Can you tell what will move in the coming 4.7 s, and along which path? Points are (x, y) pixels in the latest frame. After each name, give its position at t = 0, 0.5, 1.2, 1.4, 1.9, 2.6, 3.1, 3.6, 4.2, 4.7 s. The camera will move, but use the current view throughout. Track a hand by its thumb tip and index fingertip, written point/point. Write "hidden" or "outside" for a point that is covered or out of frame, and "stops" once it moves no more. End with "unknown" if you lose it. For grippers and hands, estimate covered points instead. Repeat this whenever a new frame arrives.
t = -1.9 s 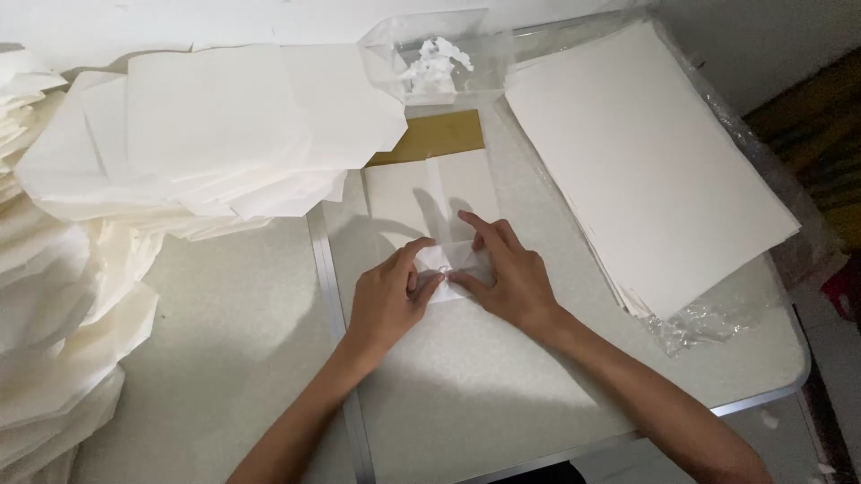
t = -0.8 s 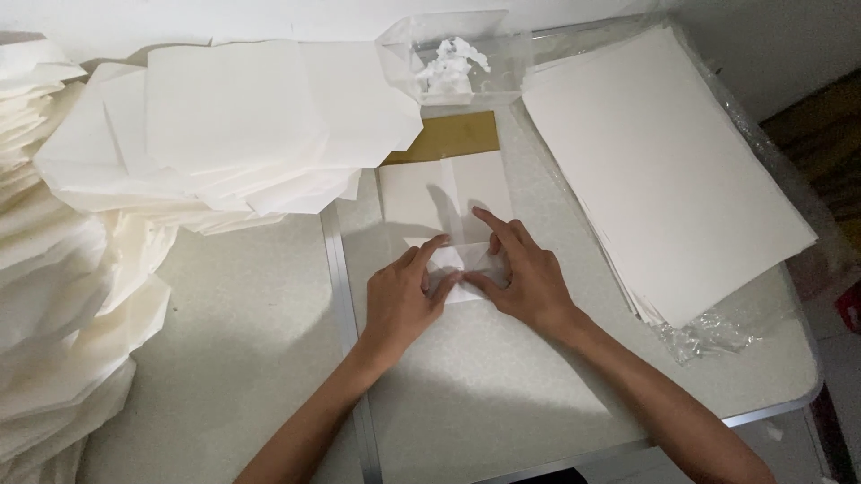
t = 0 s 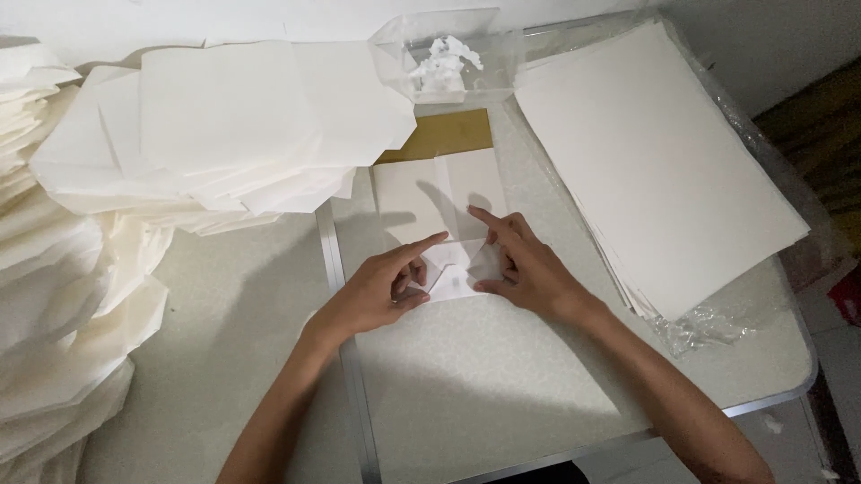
left hand: (423, 297)/(440, 237) (445, 297)/(445, 234) (442, 294)/(444, 226) (426, 302)/(438, 227) (446, 276)/(438, 228) (442, 278)/(437, 219) (444, 275)/(439, 223) (448, 291)/(440, 220) (434, 302)/(438, 223) (432, 298)/(438, 223)

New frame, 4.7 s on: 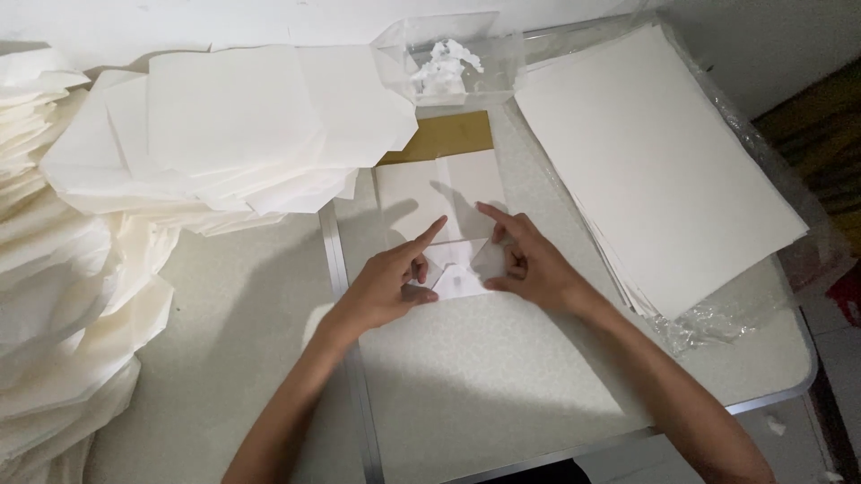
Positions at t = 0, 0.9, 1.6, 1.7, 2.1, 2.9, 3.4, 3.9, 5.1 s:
left hand: (434, 297)/(440, 223) (437, 279)/(438, 223) (426, 299)/(437, 221) (430, 288)/(437, 218) (434, 279)/(432, 213) (453, 271)/(432, 223) (449, 272)/(434, 224) (451, 274)/(445, 257) (435, 249)/(435, 237)
right hand: (488, 286)/(481, 208) (471, 275)/(476, 210) (472, 274)/(478, 209) (472, 276)/(477, 211) (471, 275)/(476, 211) (475, 273)/(482, 202) (496, 294)/(491, 197) (470, 277)/(473, 207) (485, 265)/(461, 261)

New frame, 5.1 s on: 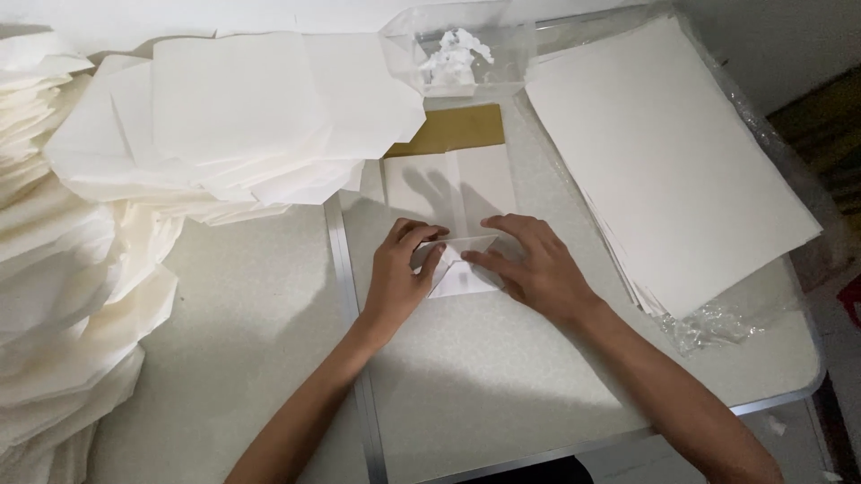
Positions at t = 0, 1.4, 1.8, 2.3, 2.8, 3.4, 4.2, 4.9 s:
left hand: (442, 244)/(442, 232) (454, 264)/(457, 242) (462, 265)/(458, 243) (456, 275)/(459, 246) (457, 285)/(465, 266) (445, 262)/(447, 224) (462, 276)/(464, 226) (460, 297)/(460, 246)
right hand: (492, 261)/(468, 256) (482, 265)/(471, 213) (474, 275)/(469, 212) (474, 276)/(468, 214) (475, 291)/(465, 219) (469, 294)/(450, 246) (477, 275)/(466, 224) (536, 221)/(564, 163)

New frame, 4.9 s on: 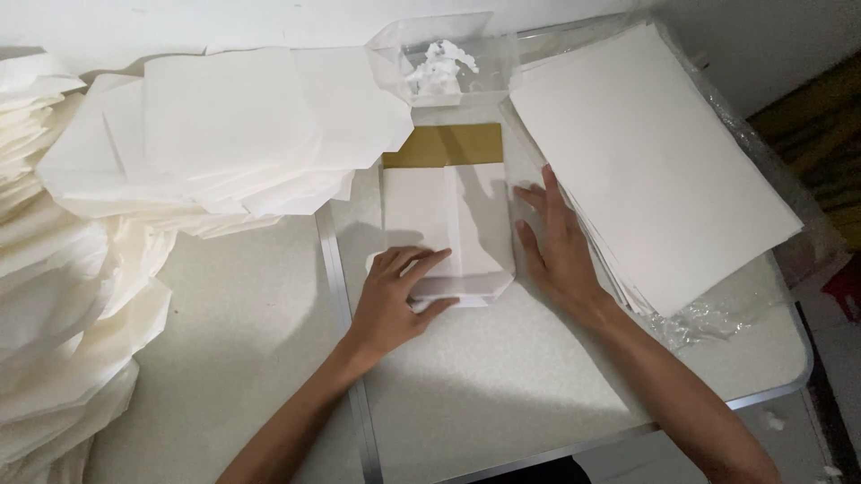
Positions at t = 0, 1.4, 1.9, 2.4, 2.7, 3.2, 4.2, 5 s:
white paper bag: (448, 235) (467, 224) (490, 237) (469, 246) (463, 236) (466, 232) (565, 188) (462, 210)
yellow-brown cardboard template: (445, 145) (409, 151) (391, 220) (370, 272) (368, 267) (371, 266) (415, 245) (529, 222)
left hand: (452, 301)/(450, 251) (468, 319)/(472, 289) (349, 242)/(381, 227) (367, 232)/(361, 228) (361, 226)/(354, 222) (363, 227)/(359, 224) (350, 228)/(315, 205) (408, 256)/(379, 215)
right hand: (523, 224)/(548, 167) (538, 265)/(577, 168) (554, 222)/(596, 146) (552, 208)/(555, 161) (541, 201)/(546, 162) (543, 196)/(554, 158) (667, 153)/(698, 124) (458, 278)/(459, 260)

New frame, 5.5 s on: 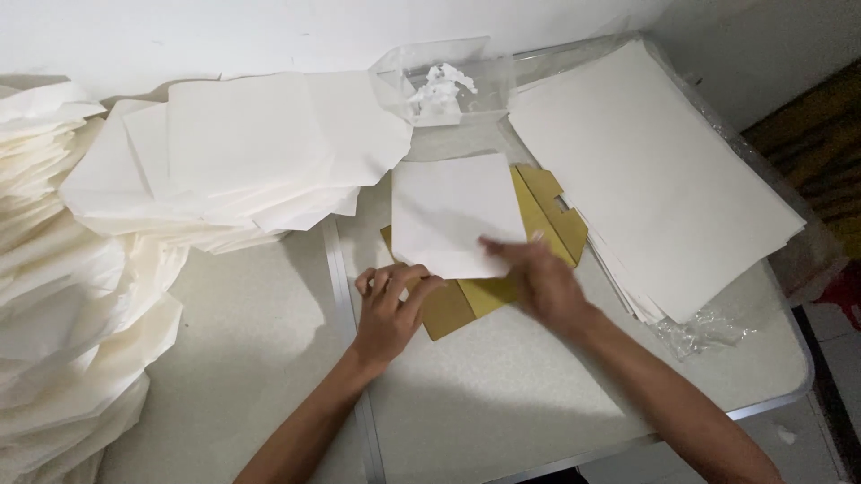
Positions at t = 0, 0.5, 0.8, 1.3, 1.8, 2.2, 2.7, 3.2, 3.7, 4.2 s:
white paper bag: (456, 216) (482, 234) (475, 235) (464, 236) (466, 233) (453, 232) (434, 236) (445, 234) (433, 238) (425, 251)
left hand: (421, 282)/(442, 281) (393, 268)/(416, 260) (451, 307)/(454, 298) (455, 306)/(459, 308) (457, 303)/(464, 313) (459, 305)/(459, 313) (451, 307)/(452, 309) (460, 306)/(464, 299) (457, 309)/(456, 313) (448, 318)/(452, 320)
right hand: (475, 239)/(492, 251) (519, 266)/(547, 246) (499, 277)/(508, 255) (472, 311)/(471, 305) (471, 310)/(468, 305) (473, 300)/(468, 298) (495, 258)/(486, 251) (487, 276)/(484, 259) (473, 284)/(465, 277) (512, 245)/(505, 241)

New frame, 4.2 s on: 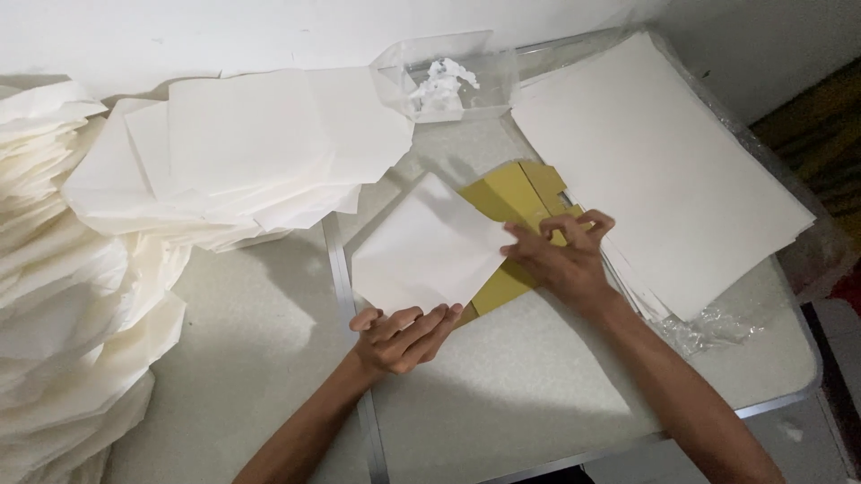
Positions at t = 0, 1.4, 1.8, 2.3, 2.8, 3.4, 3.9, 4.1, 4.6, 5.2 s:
white paper bag: (428, 247) (443, 228) (465, 235) (447, 222) (434, 217) (458, 233) (447, 234) stops
left hand: (452, 315)/(455, 316) (465, 309)/(464, 301) (391, 255)/(381, 232) (379, 257)/(326, 231) (430, 280)/(441, 283) (447, 292)/(458, 291) (460, 299)/(466, 294) (461, 301)/(464, 295) (469, 307)/(463, 303) (463, 305)/(462, 304)
right hand: (516, 242)/(508, 237) (492, 252)/(482, 252) (514, 261)/(519, 252) (509, 258)/(504, 241) (503, 313)/(536, 320) (474, 298)/(471, 279) (472, 296)/(465, 293) stops

